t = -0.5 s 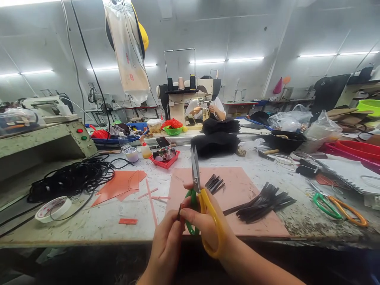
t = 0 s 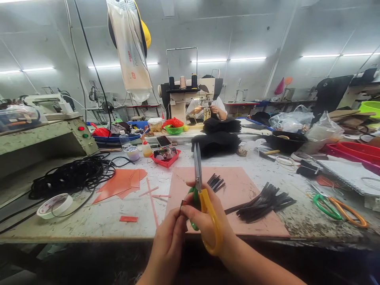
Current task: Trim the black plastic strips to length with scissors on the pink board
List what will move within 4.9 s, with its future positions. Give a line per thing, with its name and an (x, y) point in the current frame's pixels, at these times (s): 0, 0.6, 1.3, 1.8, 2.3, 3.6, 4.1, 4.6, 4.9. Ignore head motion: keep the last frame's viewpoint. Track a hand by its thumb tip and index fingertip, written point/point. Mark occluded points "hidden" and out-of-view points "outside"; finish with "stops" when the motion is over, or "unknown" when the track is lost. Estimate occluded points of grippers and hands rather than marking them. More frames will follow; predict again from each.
scissors with yellow and green handles: (201, 195) (260, 137) (261, 145) (223, 250) (218, 248) (196, 248) (214, 188) (220, 190) (226, 189)
orange-red measuring strip: hidden (210, 181) (221, 177) (213, 187) (212, 188) (229, 218) (183, 234) (198, 226) (204, 224)
long black plastic strip: (181, 207) (193, 219) (190, 214) (185, 222) (185, 224) (147, 240) (181, 204) (198, 206) (205, 205)
left hand: (184, 214)/(189, 210) (192, 221)/(197, 221) (199, 208)/(201, 212) (201, 208)/(202, 212) (201, 209)/(202, 212) (155, 230)/(155, 240) (184, 202)/(189, 206) (203, 209)/(208, 212) (206, 208)/(211, 221)
right hand: (185, 207)/(188, 186) (231, 145)/(243, 131) (243, 152)/(253, 144) (217, 259)/(214, 258) (212, 254)/(210, 254) (199, 243)/(193, 238) (195, 207)/(198, 181) (202, 204)/(204, 183) (209, 203)/(210, 184)

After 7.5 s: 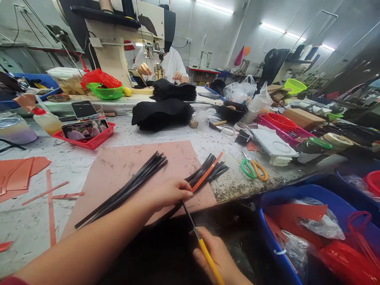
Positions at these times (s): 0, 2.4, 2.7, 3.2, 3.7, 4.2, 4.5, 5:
scissors with yellow and green handles: (201, 241) hidden hidden (86, 233) (99, 232) (95, 247) (97, 242) (189, 113)
orange-red measuring strip: (207, 173) hidden hidden outside outside outside (44, 280) (124, 200)
long black plastic strip: (174, 211) (24, 254) (47, 240) (26, 282) (54, 273) (52, 270) (57, 266) outside
left hand: (194, 196)/(191, 198) (23, 258)/(51, 254) (41, 247)/(71, 238) outside/(65, 271) outside/(85, 271) (55, 283)/(86, 273) (57, 282)/(92, 264) (76, 275)/(116, 245)

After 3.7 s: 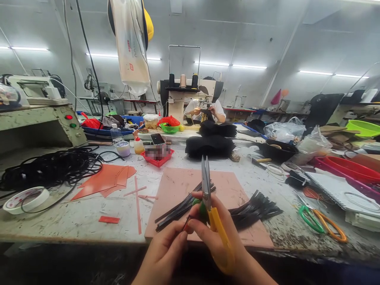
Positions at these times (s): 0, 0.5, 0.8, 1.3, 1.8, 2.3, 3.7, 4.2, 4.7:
scissors with yellow and green handles: (209, 208) (211, 215) (210, 213) (268, 149) (260, 147) (233, 207) (202, 263) (189, 250) (239, 198)
orange-red measuring strip: (183, 236) (186, 223) (186, 223) (213, 197) (213, 189) (200, 199) (210, 210) (210, 210) (213, 212)
long black plastic strip: (186, 223) (187, 220) (187, 220) (187, 235) (183, 224) (176, 231) (171, 230) hidden hidden
left hand: (188, 229)/(192, 234) (191, 227)/(195, 235) (191, 228)/(194, 232) (186, 235)/(195, 234) (187, 225)/(186, 227) (188, 218)/(187, 220) (174, 231)/(171, 246) unknown
right hand: (191, 222)/(193, 198) (193, 222)/(195, 201) (194, 221)/(195, 201) (242, 159)/(252, 146) (239, 155)/(248, 144) (226, 208)/(222, 201) (195, 272)/(194, 271) (197, 247)/(185, 236) (224, 212)/(217, 189)

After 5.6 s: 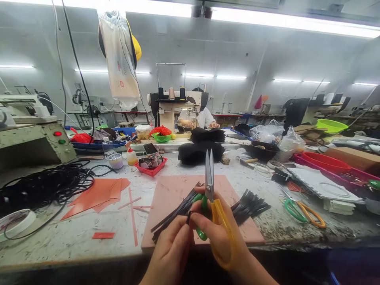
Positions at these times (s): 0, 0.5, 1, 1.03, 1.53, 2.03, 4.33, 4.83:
scissors with yellow and green handles: (212, 202) (236, 177) (296, 162) (299, 162) (314, 164) (300, 199) (250, 250) (278, 172)
orange-red measuring strip: (205, 208) (206, 205) (240, 198) (244, 196) (261, 192) (253, 199) (269, 212) (252, 225)
long black plastic strip: (189, 218) (198, 227) (218, 225) (221, 222) (224, 222) (225, 223) hidden (160, 220)
left hand: (192, 223)/(201, 226) (204, 225)/(206, 223) unknown
right hand: (194, 213)/(195, 192) (218, 182)/(224, 170) (274, 164)/(285, 157) (276, 164)/(287, 157) (291, 165)/(302, 160) (286, 199)/(287, 196) (264, 253)/(243, 243) (245, 192)/(244, 172)

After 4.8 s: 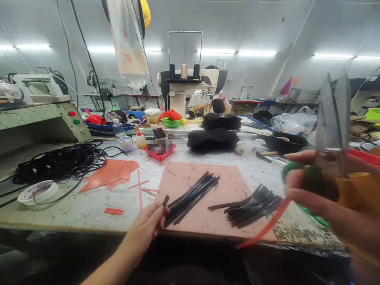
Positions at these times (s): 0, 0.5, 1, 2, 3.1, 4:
scissors with yellow and green handles: (335, 173) (199, 197) (199, 198) (272, 148) hidden (201, 250)
orange-red measuring strip: (268, 226) (172, 230) (175, 230) (209, 196) (203, 191) (202, 194)
long black plastic strip: (164, 206) (173, 209) (177, 211) (176, 233) (175, 219) (171, 224)
left hand: (168, 205)/(169, 214) (175, 213)/(183, 216) (178, 217)/(187, 223) (178, 231)/(189, 234) (185, 211)/(184, 213) (188, 210)/(186, 213)
right hand: (273, 193)/(272, 166) (178, 209)/(185, 186) (180, 213)/(185, 191) (242, 153)/(255, 142) unknown

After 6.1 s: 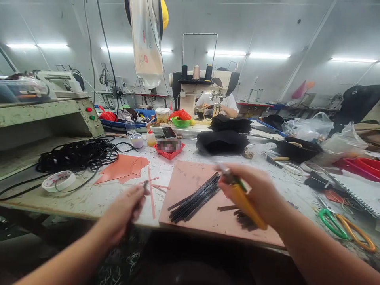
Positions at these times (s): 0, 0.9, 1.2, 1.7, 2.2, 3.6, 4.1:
scissors with yellow and green handles: (233, 184) (217, 187) (223, 188) (267, 174) outside (269, 258) (270, 259)
orange-red measuring strip: hidden (193, 221) (198, 213) (226, 196) (288, 193) (280, 196) (279, 197)
long black plastic strip: hidden (195, 198) (198, 200) (214, 212) (246, 215) (238, 217) (239, 218)
right hand: (223, 185)/(214, 178) (199, 199)/(202, 179) (204, 199)/(208, 178) (242, 177)/(250, 166) (341, 167)/(361, 169) (263, 259)/(253, 251) (264, 258)/(253, 255)

